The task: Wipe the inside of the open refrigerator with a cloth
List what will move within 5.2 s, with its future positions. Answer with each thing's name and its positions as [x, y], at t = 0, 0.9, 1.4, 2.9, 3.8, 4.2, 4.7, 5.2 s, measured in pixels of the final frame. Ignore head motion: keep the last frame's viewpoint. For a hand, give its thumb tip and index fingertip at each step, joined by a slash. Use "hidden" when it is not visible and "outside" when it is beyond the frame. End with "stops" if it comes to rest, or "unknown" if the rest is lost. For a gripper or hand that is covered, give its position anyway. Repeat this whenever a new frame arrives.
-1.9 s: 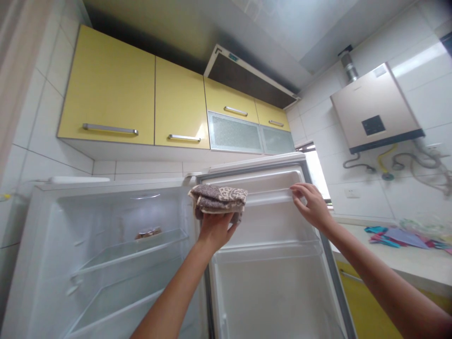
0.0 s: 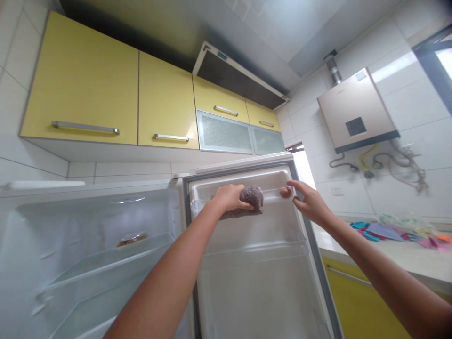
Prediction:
brown patterned cloth: [242, 202] [277, 197] [246, 202] [222, 203] [193, 218] [213, 238] [200, 219] [282, 212]
left hand: [255, 210]/[243, 197] [288, 203]/[279, 196] [255, 210]/[245, 197] [223, 211]/[227, 194] [191, 221]/[193, 219] [196, 229]/[203, 226] [195, 205]/[201, 204] [283, 195]/[289, 201]
right hand: [295, 199]/[285, 185] [298, 203]/[291, 185] [298, 203]/[289, 185] [292, 206]/[285, 189] [293, 208]/[284, 188] [292, 208]/[284, 188] [293, 205]/[285, 188] [304, 193]/[289, 188]

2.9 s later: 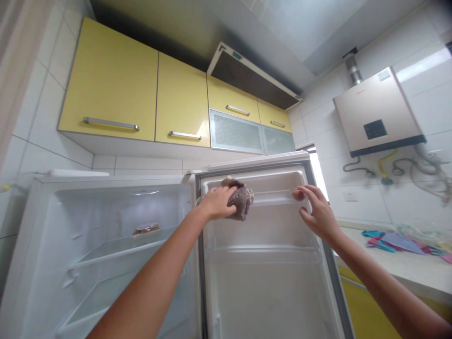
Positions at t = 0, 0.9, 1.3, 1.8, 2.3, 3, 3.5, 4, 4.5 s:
brown patterned cloth: [233, 200] [206, 212] [224, 232] [212, 213] [294, 212] [208, 217] [239, 202] [312, 214] [259, 218]
left hand: [234, 208]/[238, 191] [205, 214]/[205, 213] [209, 222]/[215, 220] [207, 200]/[213, 199] [295, 195]/[300, 202] [215, 202]/[219, 208] [247, 222]/[247, 204] [318, 226]/[323, 218] [252, 226]/[263, 222]
right hand: [303, 207]/[297, 189] [304, 208]/[296, 189] [304, 208]/[297, 189] [305, 205]/[297, 189] [317, 194]/[302, 189] [311, 196]/[301, 190] [314, 196]/[302, 190] [316, 194]/[302, 186] [314, 197]/[303, 188]

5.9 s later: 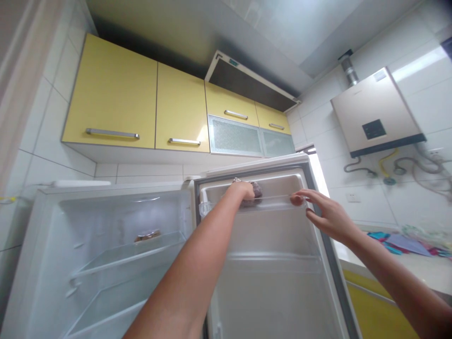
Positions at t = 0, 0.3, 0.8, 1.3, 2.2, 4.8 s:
brown patterned cloth: [250, 191] [266, 191] [286, 186] [248, 191] [170, 222] outside
left hand: [252, 201]/[248, 196] [268, 200]/[265, 194] [283, 196]/[285, 191] [247, 201]/[247, 194] [170, 219]/[164, 213] outside

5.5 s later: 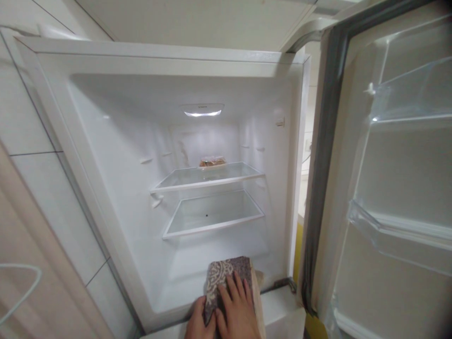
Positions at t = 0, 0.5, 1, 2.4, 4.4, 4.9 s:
brown patterned cloth: [232, 290] [215, 274] [190, 280] [189, 280] [243, 226] [242, 223]
left hand: [214, 308]/[210, 302] [181, 300]/[182, 295] [163, 322]/[169, 307] unknown
right hand: [227, 305]/[222, 282] [196, 279]/[201, 265] [169, 290]/[176, 273] [164, 312]/[163, 285] [236, 230]/[237, 224] [235, 227]/[236, 222]

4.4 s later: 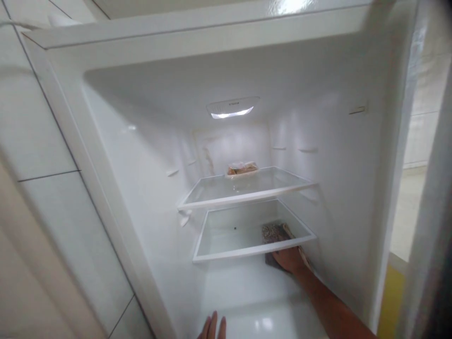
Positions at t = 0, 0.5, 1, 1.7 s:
brown patterned cloth: [280, 243] [278, 239] [289, 268] [247, 307]
right hand: [273, 248]/[272, 240] [270, 243]/[269, 235] [279, 274]/[277, 260] [230, 333]/[229, 303]

